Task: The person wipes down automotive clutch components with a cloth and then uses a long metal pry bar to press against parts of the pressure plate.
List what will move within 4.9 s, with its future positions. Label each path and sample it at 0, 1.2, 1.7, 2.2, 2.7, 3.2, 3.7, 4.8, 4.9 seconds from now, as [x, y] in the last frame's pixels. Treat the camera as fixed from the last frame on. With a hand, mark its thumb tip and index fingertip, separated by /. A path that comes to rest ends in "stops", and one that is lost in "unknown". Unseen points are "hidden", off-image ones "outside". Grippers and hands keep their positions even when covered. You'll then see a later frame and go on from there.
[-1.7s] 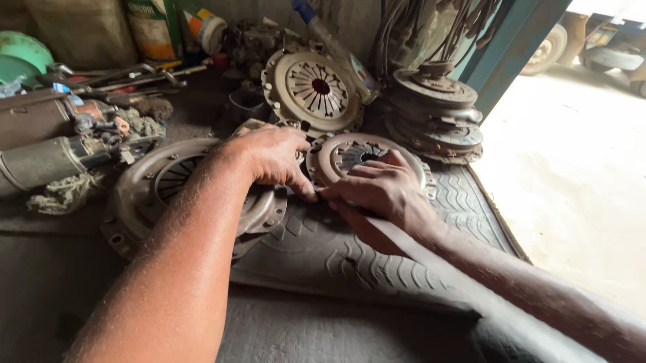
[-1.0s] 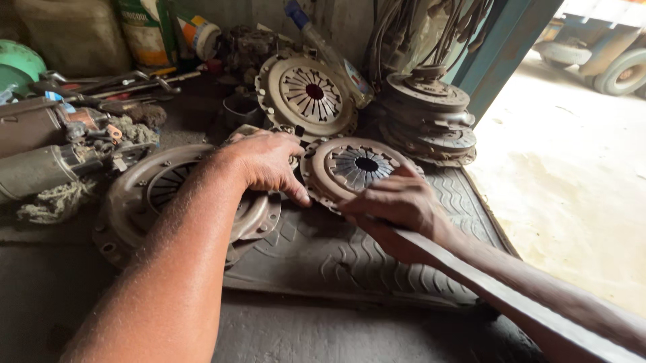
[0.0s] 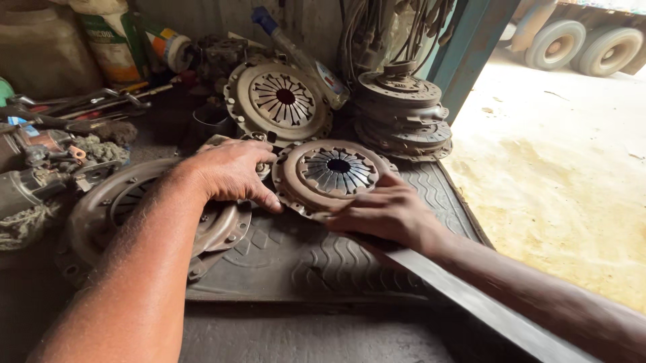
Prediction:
long flat metal blade: [469, 297] [496, 283] [449, 295] [474, 283] [542, 182] [559, 165] [552, 147] [540, 186] [537, 164]
left hand: [277, 213]/[274, 154] [277, 212]/[273, 153] [278, 211]/[276, 153] [280, 215]/[274, 154] [295, 221]/[287, 153] [301, 222]/[291, 156] [302, 223]/[290, 159] [304, 223]/[298, 163] [302, 222]/[297, 162]
right hand: [332, 231]/[324, 226] [353, 224]/[345, 217] [353, 224]/[337, 215] [346, 215]/[337, 203] [397, 178]/[396, 170] [418, 173]/[413, 167] [405, 180]/[405, 173] [388, 187]/[389, 182] [389, 187]/[390, 181]

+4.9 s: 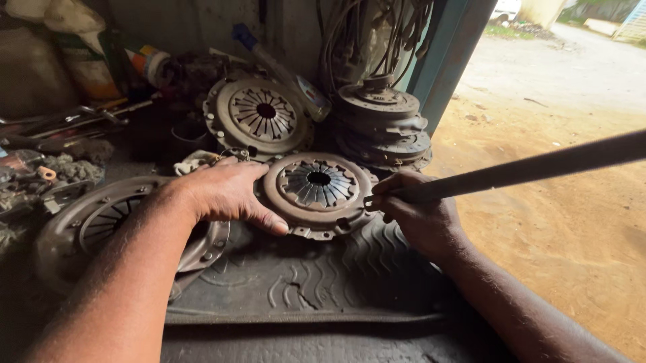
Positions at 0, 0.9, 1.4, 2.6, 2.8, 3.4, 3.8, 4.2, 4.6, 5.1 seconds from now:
long flat metal blade: [513, 171] [527, 153] [537, 162] [522, 166] [510, 176] [513, 131] [485, 134] [488, 103] [456, 116] [441, 93]
clutch pressure plate with bluish spring fingers: [318, 192] [318, 186] [335, 189] [330, 191] stops
left hand: [284, 235]/[279, 174] [284, 233]/[277, 171] [331, 178]/[312, 163] [334, 171]/[314, 166] stops
right hand: [371, 197]/[372, 191] [391, 183]/[390, 179] [392, 177]/[392, 175] [393, 183]/[394, 175] [382, 185]/[380, 180] [385, 194]/[382, 182] [389, 190]/[383, 187] [377, 192]/[389, 168] [378, 192]/[383, 172] [372, 194]/[377, 169]

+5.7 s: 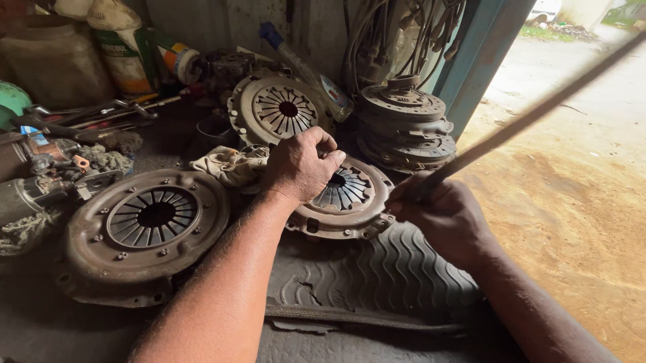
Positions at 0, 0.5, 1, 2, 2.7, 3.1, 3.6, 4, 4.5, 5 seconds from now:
long flat metal blade: [525, 121] [524, 131] [526, 147] [503, 204] [494, 98] [277, 104] [278, 112] [207, 160] [265, 101] [328, 39]
clutch pressure plate with bluish spring fingers: [339, 195] [339, 193] [335, 194] [337, 192] [338, 193] [351, 178] [353, 176] [262, 173] [280, 180] [301, 189]
left hand: [342, 153]/[331, 153] [343, 157]/[331, 156] [339, 150]/[329, 152] [338, 149]/[329, 150] [339, 151]/[331, 150] [330, 159]/[320, 153] [334, 161]/[324, 159] [239, 162]/[228, 158] [222, 166]/[214, 163] [303, 139]/[297, 141]
right hand: [396, 206]/[391, 203] [399, 181]/[400, 178] [418, 177]/[413, 170] [383, 208]/[385, 210] [375, 198]/[380, 211] [331, 188]/[342, 179] [336, 194]/[349, 174] [248, 202]/[265, 161] [215, 200]/[232, 165] [321, 155]/[325, 147]

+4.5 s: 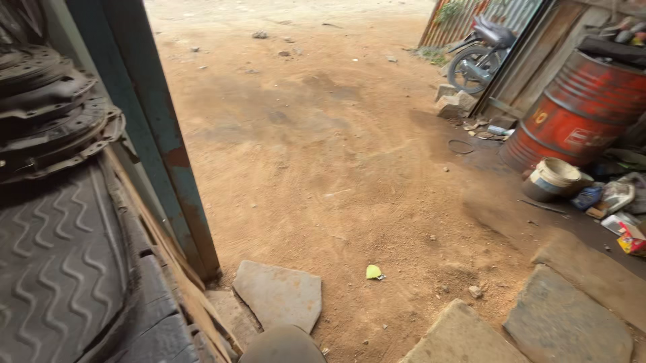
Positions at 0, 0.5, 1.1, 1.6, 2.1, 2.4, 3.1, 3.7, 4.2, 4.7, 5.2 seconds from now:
long flat metal blade: [156, 127] [212, 63] [339, 81] [409, 150] [410, 222] [412, 228] [413, 202] [410, 191] [404, 185] [399, 167] [400, 163]
clutch pressure plate with bluish spring fingers: [206, 200] [225, 206] [263, 201] [265, 201] [265, 203] [269, 200] [267, 199] [268, 202] stops
left hand: [141, 192]/[134, 190] [220, 157]/[216, 159] [259, 164]/[250, 168] [257, 167]/[250, 168] [257, 167]/[252, 168] [258, 166]/[254, 168] [260, 167]/[253, 168] [260, 167]/[253, 171] [262, 169]/[255, 173] [265, 173]/[256, 174] [267, 175]/[261, 176]
right hand: [115, 231]/[132, 192] [222, 173]/[230, 165] [275, 204]/[288, 208] [303, 216]/[305, 217] [308, 235]/[305, 232] [309, 233]/[309, 230] [306, 224]/[310, 227] [318, 224]/[319, 223] [330, 216]/[329, 214] [326, 217]/[327, 216] [323, 217]/[326, 217]

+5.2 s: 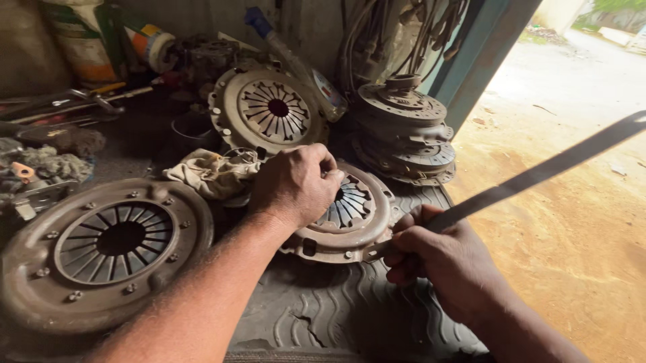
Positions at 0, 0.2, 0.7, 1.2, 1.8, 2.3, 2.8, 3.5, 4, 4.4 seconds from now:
long flat metal blade: [520, 183] [513, 182] [508, 185] [503, 175] [511, 215] [516, 247] [521, 249] [518, 261] [520, 147] [454, 80]
right hand: [405, 231]/[408, 231] [406, 227]/[408, 229] [402, 222]/[404, 226] [393, 225]/[394, 227] [413, 234]/[403, 217] [386, 255]/[379, 242] [393, 250]/[389, 241] [384, 251]/[377, 243] [361, 226]/[356, 222] [359, 229]/[355, 221]

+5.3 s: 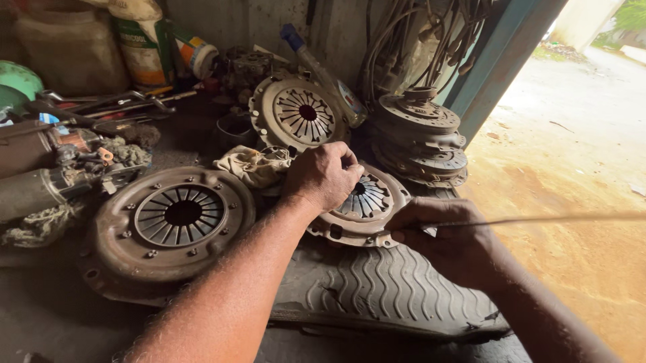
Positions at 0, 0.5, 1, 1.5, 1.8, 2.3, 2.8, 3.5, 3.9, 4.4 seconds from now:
long flat metal blade: [525, 219] [537, 179] [534, 221] [530, 268] [549, 198] [557, 158] [520, 121] [571, 181] [593, 165] [560, 168]
left hand: [362, 168]/[351, 168] [362, 168]/[352, 168] [361, 170]/[352, 170] [359, 170]/[352, 168] [361, 170]/[351, 168] [358, 168]/[351, 165] [360, 191]/[334, 176] [367, 194]/[351, 190] [335, 173]/[320, 164] [337, 175]/[323, 167]
right hand: [398, 232]/[395, 229] [416, 221]/[409, 219] [397, 236]/[396, 230] [399, 231]/[398, 226] [416, 228]/[412, 220] [406, 236]/[407, 231] [400, 234]/[397, 232] [435, 201]/[431, 197] [427, 221]/[429, 219] [431, 218]/[427, 216]

